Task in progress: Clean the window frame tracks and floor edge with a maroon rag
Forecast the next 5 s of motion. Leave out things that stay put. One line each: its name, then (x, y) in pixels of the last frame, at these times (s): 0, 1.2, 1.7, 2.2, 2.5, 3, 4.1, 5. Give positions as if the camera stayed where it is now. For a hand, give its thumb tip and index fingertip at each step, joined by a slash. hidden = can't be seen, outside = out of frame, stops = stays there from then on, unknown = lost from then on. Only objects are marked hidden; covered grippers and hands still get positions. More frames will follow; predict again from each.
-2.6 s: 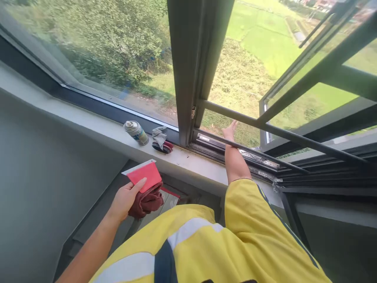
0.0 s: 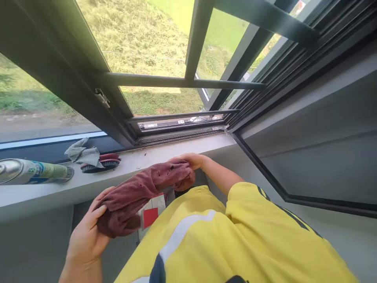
maroon rag: (144, 191) (199, 147) (163, 167) (145, 153) (178, 146) (183, 147) (180, 153) (172, 156)
left hand: (110, 201)/(112, 188) (204, 130)/(202, 126) (200, 126)/(186, 119) (114, 128)/(110, 124) (174, 137)/(172, 136) (177, 143)/(178, 142) (171, 148)/(172, 148) (172, 146)/(173, 148)
right hand: (176, 160)/(169, 165) (208, 160)/(207, 158) (162, 170)/(157, 165) (229, 132)/(226, 132) (224, 117)/(223, 113) (210, 114)/(213, 117) (195, 120)/(197, 121) unknown

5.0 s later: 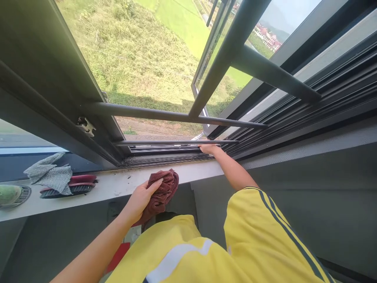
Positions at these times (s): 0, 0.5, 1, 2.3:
left hand: (163, 180)/(163, 178) (165, 178)/(165, 177) (164, 178)/(165, 177) (168, 175)/(171, 175)

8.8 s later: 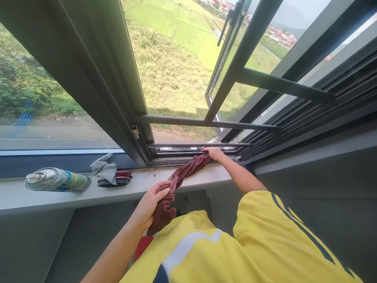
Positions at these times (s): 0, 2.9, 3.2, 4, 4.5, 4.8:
maroon rag: (172, 187) (167, 198) (161, 204) (148, 211) (140, 217) (142, 226)
left hand: (172, 188)/(171, 182) (164, 196)/(162, 187) (156, 204)/(155, 192) (143, 213)/(143, 200) (127, 233)/(128, 213) (130, 232)/(132, 212)
right hand: (208, 152)/(201, 150) (159, 151)/(156, 150) (163, 154)/(163, 154) (158, 153)/(158, 151) (161, 152)/(159, 146) (151, 149)/(149, 146)

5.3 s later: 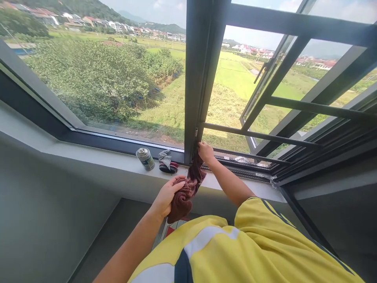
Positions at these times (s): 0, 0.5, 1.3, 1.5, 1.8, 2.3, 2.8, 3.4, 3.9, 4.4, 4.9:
maroon rag: (186, 191) (181, 183) (179, 182) (176, 188) (175, 192) (170, 194) (173, 193) (173, 198) (176, 193) (181, 181) (181, 180)
left hand: (186, 183)/(184, 177) (179, 178)/(178, 171) (178, 180)/(177, 175) (177, 181)/(176, 175) (174, 184)/(173, 177) (169, 188)/(168, 183) (174, 187)/(173, 182) (175, 189)/(173, 185) (175, 189)/(175, 185) unknown
right hand: (198, 148)/(197, 147) (189, 144)/(187, 143) (192, 140)/(192, 143) (194, 137)/(193, 139) (193, 142)/(192, 145) (192, 158)/(191, 160) (192, 155)/(190, 156) (191, 160)/(189, 160) (191, 161)/(190, 161) stops

